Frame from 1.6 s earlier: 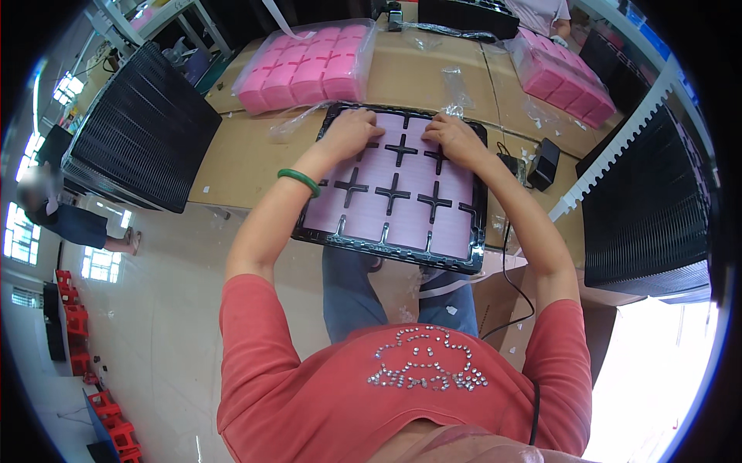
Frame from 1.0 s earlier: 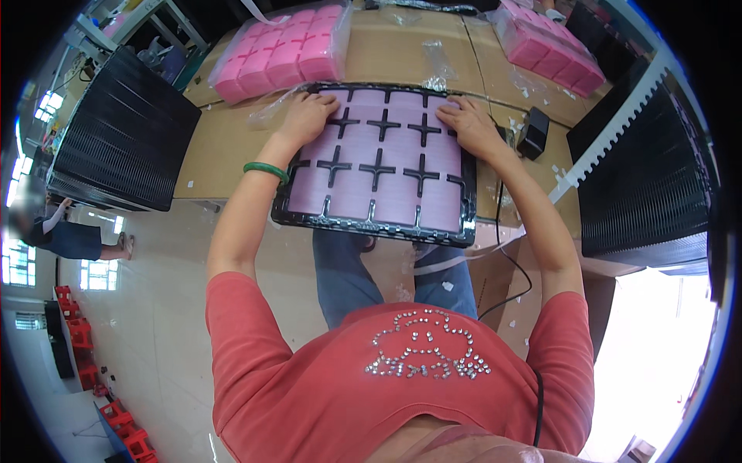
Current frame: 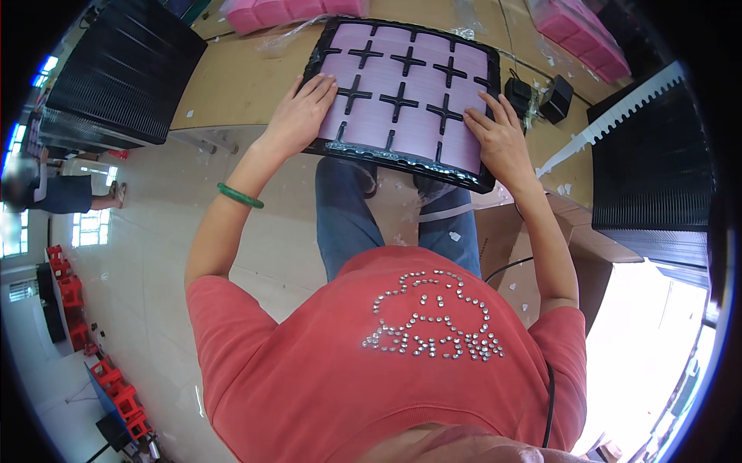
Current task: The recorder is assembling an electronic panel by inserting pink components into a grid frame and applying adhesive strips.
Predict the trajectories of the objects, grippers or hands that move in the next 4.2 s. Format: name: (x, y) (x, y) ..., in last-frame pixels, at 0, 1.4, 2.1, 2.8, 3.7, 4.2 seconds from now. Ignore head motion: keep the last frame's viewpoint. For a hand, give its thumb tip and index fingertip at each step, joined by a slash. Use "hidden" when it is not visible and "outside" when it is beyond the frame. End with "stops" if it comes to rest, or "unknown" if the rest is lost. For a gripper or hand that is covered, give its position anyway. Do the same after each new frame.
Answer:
left hand: (312, 107)/(334, 83) (351, 137)/(379, 132) (396, 156)/(420, 154) (343, 129)/(365, 112) (283, 134)/(299, 110) (289, 113)/(289, 105)
right hand: (485, 133)/(469, 116) (445, 149)/(426, 133) (478, 174)/(465, 164) (484, 166)/(470, 154) (507, 164)/(496, 144) (498, 160)/(504, 148)

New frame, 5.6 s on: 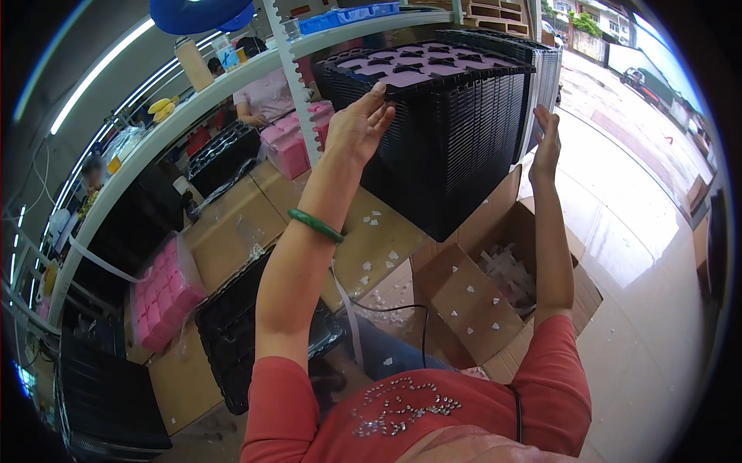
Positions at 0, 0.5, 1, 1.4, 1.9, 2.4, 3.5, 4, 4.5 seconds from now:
black plastic tray with pink liner: (423, 64) (407, 66) (408, 65) (428, 66) (436, 64) hidden hidden hidden hidden
long white notched adhesive strip: (297, 90) (297, 90) (297, 90) (297, 90) (297, 90) (312, 229) (290, 267) (287, 273) (290, 275)
small white adhesive tab: hidden hidden hidden hidden hidden (353, 276) (305, 313) (306, 310) (301, 314)
left hand: (379, 84)/(376, 92) (432, 81)/(423, 96) (440, 81)/(414, 92) (436, 82)/(418, 80) (344, 203)/(330, 181) (339, 287)/(345, 278) (359, 359)/(369, 346) stops
right hand: (558, 117)/(539, 108) (542, 202)/(516, 196) (521, 223)/(496, 221) (517, 233)/(493, 235) (487, 245)/(464, 256) (374, 269)/(367, 265) (305, 307)/(305, 301) (306, 302)/(304, 298) (306, 313)/(304, 310)

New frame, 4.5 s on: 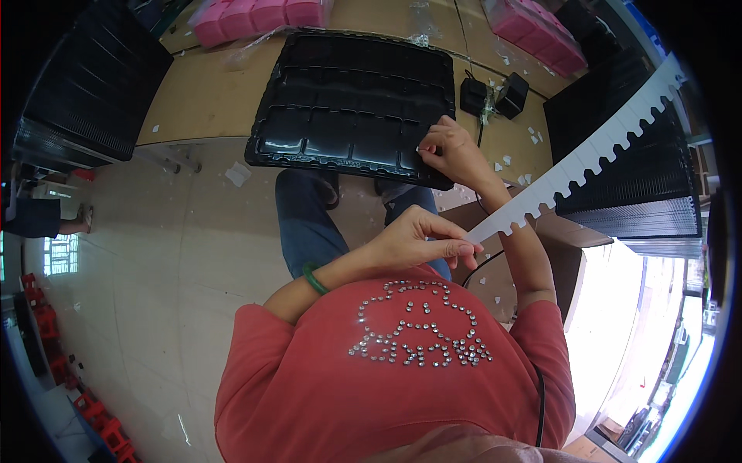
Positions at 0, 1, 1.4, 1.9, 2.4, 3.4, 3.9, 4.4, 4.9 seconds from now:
long white notched adhesive strip: (574, 164) (552, 111) (548, 117) (568, 145) (464, 40) (460, 36) (483, 47) (563, 111) (521, 93)
left hand: (470, 251)/(478, 253) (447, 204)/(455, 196) (441, 207)/(452, 212) (447, 227)/(456, 244) (426, 102)/(434, 106) (431, 89)/(419, 96) (405, 90)/(407, 86) (449, 166)/(457, 180) (424, 165)/(421, 161)
right hand: (425, 154)/(425, 150) (494, 219)/(497, 216) (504, 178)/(503, 179) (506, 221)/(505, 190) (437, 61)/(444, 61) (428, 65)/(440, 64) (442, 98)/(443, 87) (481, 141)/(473, 132) (442, 162)/(438, 155)

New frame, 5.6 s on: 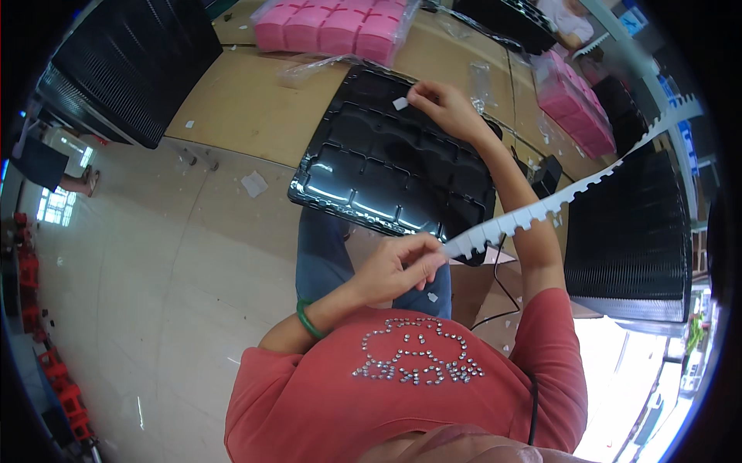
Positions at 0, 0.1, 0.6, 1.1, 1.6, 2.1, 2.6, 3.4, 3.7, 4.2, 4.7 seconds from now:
long white notched adhesive strip: (551, 204) (559, 219) (572, 255) (568, 243) (582, 241) (570, 209) (558, 251) (563, 241) (569, 243) (587, 252) (634, 200)
small white adhesive tab: (400, 103) (395, 90) (385, 86) (402, 94) hidden hidden hidden hidden hidden hidden hidden
small white adhesive tab: hidden hidden hidden hidden hidden (483, 270) (347, 160) (344, 156) (344, 156) (490, 237) hidden
left hand: (451, 264)/(453, 265) (450, 274)/(453, 275) (453, 281)/(452, 284) (446, 282)/(443, 286) (454, 281)/(451, 279) (440, 266)/(437, 263) (429, 294)/(425, 297) (432, 291)/(424, 295) (436, 295)/(428, 298) (448, 303)/(449, 303) (487, 152)/(499, 142)
right hand: (433, 98)/(434, 98) (402, 82)/(405, 81) (392, 85)/(392, 82) (416, 95)/(418, 95) (543, 309)/(546, 303) (489, 278)/(489, 274) (357, 154)/(360, 148) (353, 154)/(355, 151) (352, 152)/(355, 150) (503, 238)/(503, 239) (562, 314)/(567, 308)

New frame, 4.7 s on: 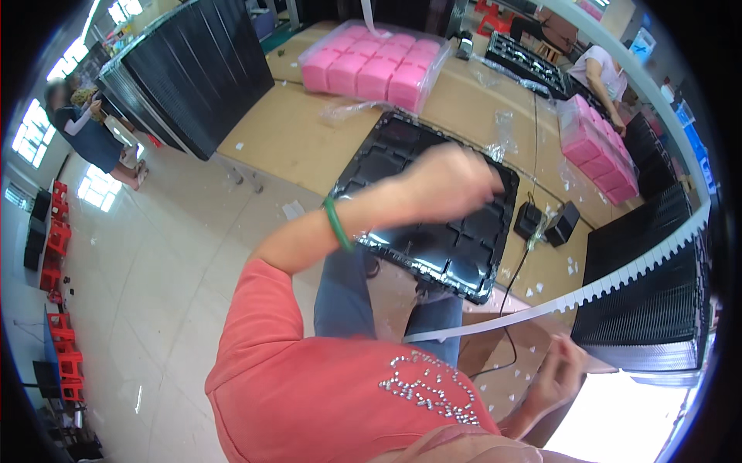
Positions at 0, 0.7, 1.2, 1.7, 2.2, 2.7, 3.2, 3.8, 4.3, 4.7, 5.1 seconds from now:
pink slotted liner sheet: hidden hidden hidden hidden (379, 67) (460, 102) (458, 203) (499, 138) (483, 212) (466, 212) (453, 192)
left hand: (476, 192)/(488, 182) (362, 69)/(365, 67) (366, 79)/(369, 74) (368, 73)/(369, 71) (378, 68)/(374, 69) (459, 82)/(470, 77) (484, 167)/(500, 164) (490, 133)/(508, 87) (407, 180)/(412, 141) (421, 177)/(409, 148) (411, 135)/(406, 101)
right hand: (558, 347)/(564, 340) (489, 296)/(491, 290) (481, 299)/(483, 294) (474, 296)/(476, 291) (479, 304)/(481, 297) (497, 198)/(536, 175) (502, 178)/(511, 163) (559, 137)/(563, 127) (529, 263)/(533, 244) (507, 273)/(511, 256) (500, 269)/(502, 246)

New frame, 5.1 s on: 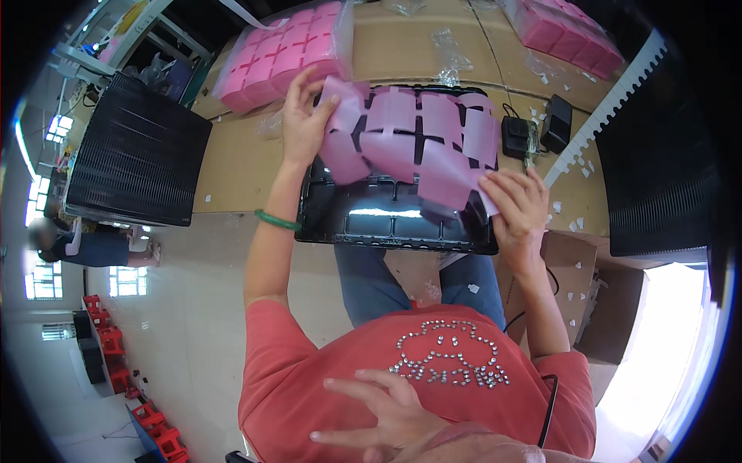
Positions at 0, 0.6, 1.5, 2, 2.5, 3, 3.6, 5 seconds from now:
pink slotted liner sheet: (408, 141) (404, 163) (397, 159) (398, 160) (393, 159) (394, 159) (396, 162) (400, 157)
left hand: (339, 103)/(317, 72) (340, 142)/(323, 124) (329, 133)/(318, 125) (321, 187)/(298, 147) (313, 193)/(294, 163) (314, 195)/(298, 170) (319, 197)/(318, 189) (343, 125)/(335, 106)
right hand: (497, 203)/(487, 178) (484, 230)/(474, 206) (475, 236)/(467, 210) (477, 227)/(469, 207) (472, 227)/(463, 212) (469, 232)/(468, 216) (480, 230)/(482, 216) (478, 119)/(463, 107)

